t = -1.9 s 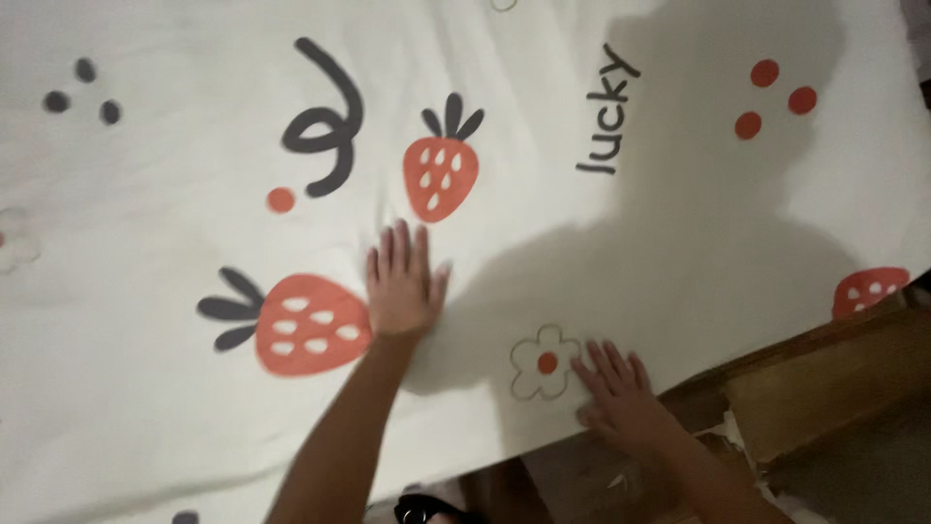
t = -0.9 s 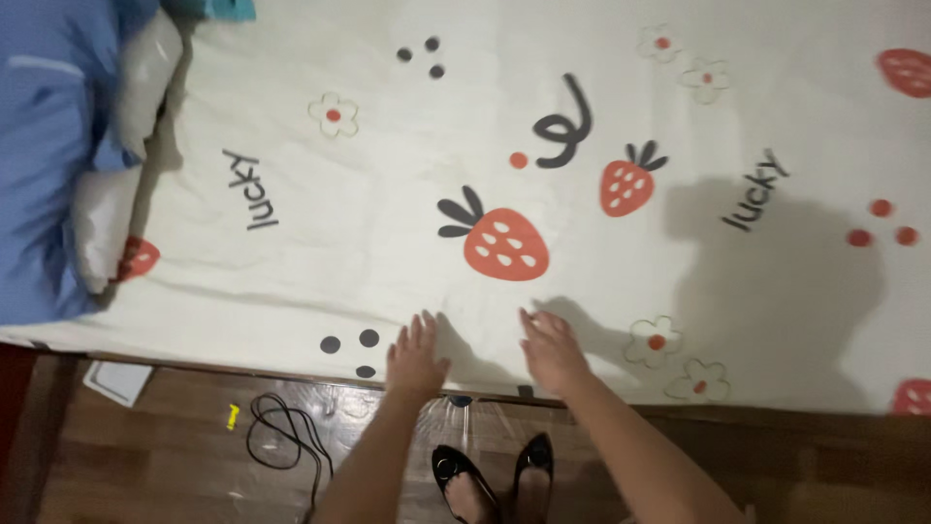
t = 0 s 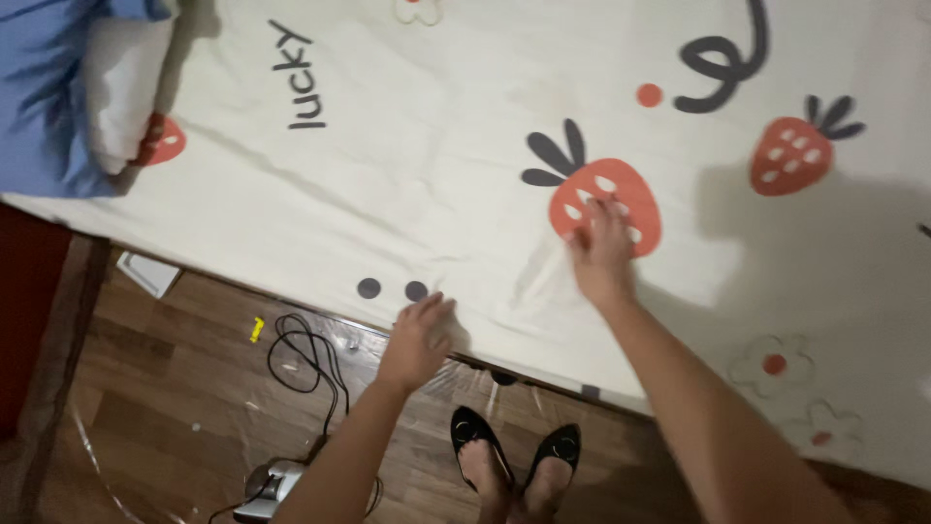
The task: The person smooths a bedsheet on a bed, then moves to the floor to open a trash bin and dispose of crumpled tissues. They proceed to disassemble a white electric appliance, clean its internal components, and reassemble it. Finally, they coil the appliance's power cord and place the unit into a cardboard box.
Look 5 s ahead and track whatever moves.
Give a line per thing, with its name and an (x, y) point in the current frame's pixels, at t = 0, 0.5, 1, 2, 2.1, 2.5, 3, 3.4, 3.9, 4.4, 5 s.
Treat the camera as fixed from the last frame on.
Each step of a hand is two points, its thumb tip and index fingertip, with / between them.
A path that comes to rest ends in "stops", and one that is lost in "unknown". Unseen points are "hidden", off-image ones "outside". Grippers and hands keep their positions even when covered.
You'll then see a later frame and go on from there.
left hand: (446, 337)/(450, 303) (359, 309)/(335, 276) (305, 266)/(291, 240) (260, 199)/(238, 177) (269, 206)/(241, 181) (289, 214)/(260, 192) (290, 206)/(264, 187) (266, 347)/(229, 320) (101, 277)/outside unknown
right hand: (562, 246)/(582, 220) (465, 200)/(481, 152) (343, 287)/(329, 264) (289, 279)/(297, 282) (348, 170)/(332, 155) (334, 41)/outside (314, 84)/(311, 59) (303, 343)/(285, 307) (586, 179)/(654, 80) unknown

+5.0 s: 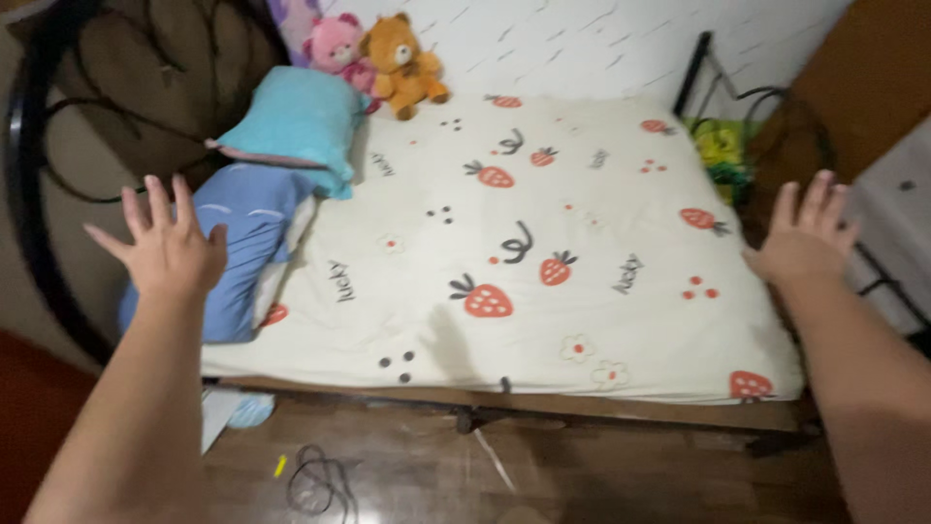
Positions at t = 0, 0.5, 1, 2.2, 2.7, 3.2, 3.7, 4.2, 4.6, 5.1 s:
left hand: (222, 229)/(175, 175) (270, 181)/(239, 149) (298, 148)/(269, 88) (275, 176)/(240, 116) (234, 205)/(173, 147) outside/(24, 491) outside outside outside outside
right hand: (743, 253)/(803, 182) (844, 253)/outside (903, 285)/outside (797, 177)/(864, 110) (577, 98)/(595, 44) (373, 236)/(350, 192) (297, 423)/(234, 392) outside outside outside

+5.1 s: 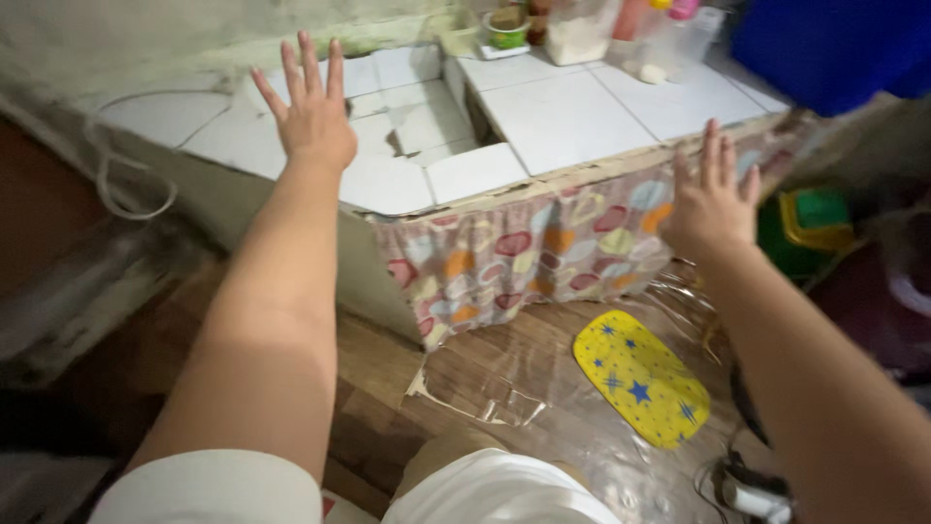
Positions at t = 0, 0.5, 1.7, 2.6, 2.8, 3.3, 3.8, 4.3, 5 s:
left hand: (337, 133)/(330, 39) (658, 155)/(720, 86) (846, 383)/outside (867, 344)/(913, 323) (867, 319)/(900, 287) (821, 264)/(815, 237) (883, 195)/(888, 178) (885, 186)/(883, 173) (785, 239)/(777, 244)
right hand: (673, 209)/(677, 140) outside outside (904, 479)/outside outside (921, 361)/outside (922, 243)/outside outside (845, 242)/(844, 252)

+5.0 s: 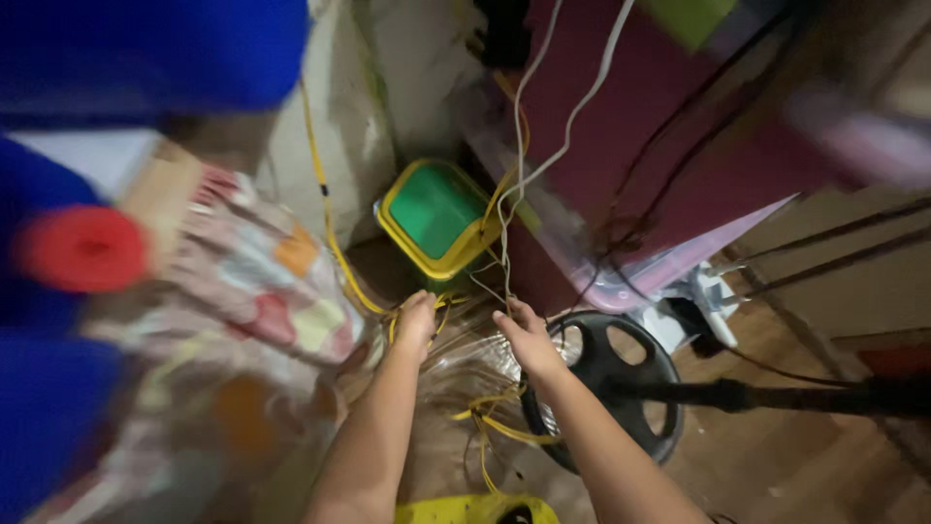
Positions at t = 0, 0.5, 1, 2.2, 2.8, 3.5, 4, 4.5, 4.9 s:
green trash bin with liner: (439, 255) (440, 254) (404, 299) outside outside outside outside stops
yellow and green swing lid: (436, 217) (441, 210) (412, 232) outside outside outside outside outside outside
left hand: (434, 293)/(434, 297) (417, 237)/(422, 239) (392, 270)/(391, 278) outside outside outside outside outside outside
right hand: (499, 316)/(507, 303) (492, 305)/(500, 296) (476, 324)/(478, 319) outside outside outside outside outside outside

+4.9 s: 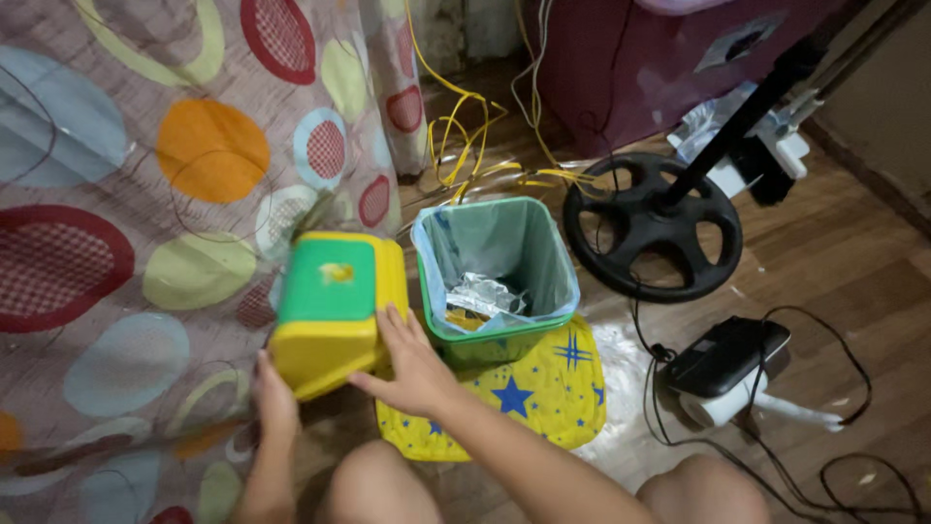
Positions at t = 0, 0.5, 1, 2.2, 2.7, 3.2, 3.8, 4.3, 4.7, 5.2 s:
green trash bin with liner: (495, 284) (495, 284) (495, 284) (495, 284) (495, 284) (495, 284) (495, 284) (495, 284) (490, 288) (455, 288)
yellow and green swing lid: (337, 309) (460, 388) stops
crumpled white tissue: hidden hidden outside outside outside outside (795, 382) (523, 243) (506, 284) hidden
left hand: (261, 353)/(281, 349) (567, 267)/(563, 216) outside outside outside outside (746, 367)/(734, 339) (520, 239)/(500, 224) (461, 339)/(457, 332) (593, 308)/(613, 287)
right hand: (357, 380)/(384, 309) (622, 338)/(699, 304) outside outside outside outside (765, 403)/(794, 377) (563, 328)/(560, 320) (571, 319)/(569, 315) (654, 358)/(674, 320)

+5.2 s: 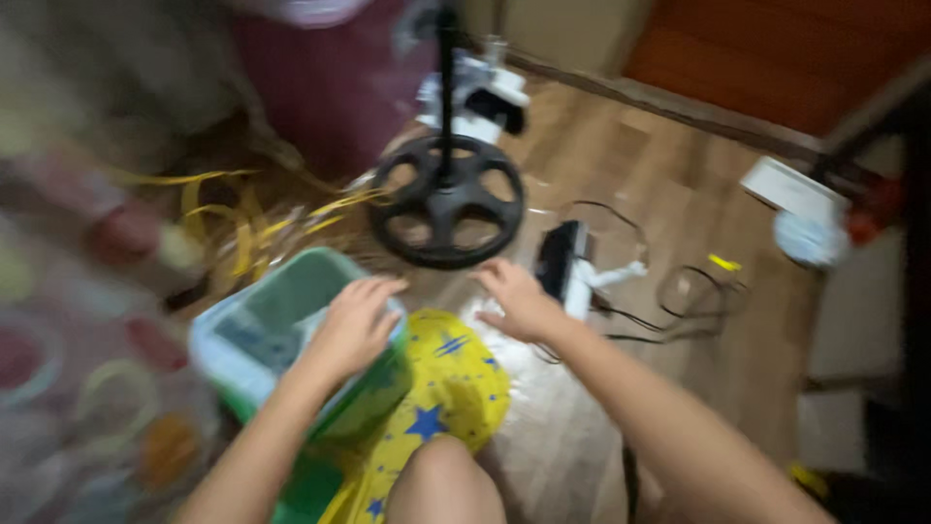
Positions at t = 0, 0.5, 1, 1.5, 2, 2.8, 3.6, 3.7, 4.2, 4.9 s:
crumpled blue-patterned white tissue: (810, 237) (810, 237) (813, 231) (747, 222) (634, 144) (344, 272) (349, 328) stops
white rectangular plastic tray: (794, 191) (794, 191) (794, 191) (773, 182) (691, 199) stops
white and black corded appliance: (570, 271) (570, 271) (570, 271) (570, 271) (570, 271) (570, 271) (570, 271) (570, 271) (551, 273) (539, 264)
left hand: (396, 316)/(401, 286) (691, 242)/(699, 198) (726, 225)/(731, 196) (685, 213)/(686, 195) (638, 176)/(636, 126) (325, 283)/(309, 266) (519, 273)/(512, 254) (555, 267)/(551, 248) (616, 263)/(599, 251) (529, 212)/(536, 218)
right hand: (479, 319)/(473, 277) (725, 261)/(740, 252) (786, 248)/(812, 248) (725, 229)/(731, 229) (650, 152)/(654, 149) (468, 269)/(447, 234) (610, 242)/(606, 218) (636, 235)/(644, 213) (646, 223)/(615, 223) (568, 256)/(567, 232)

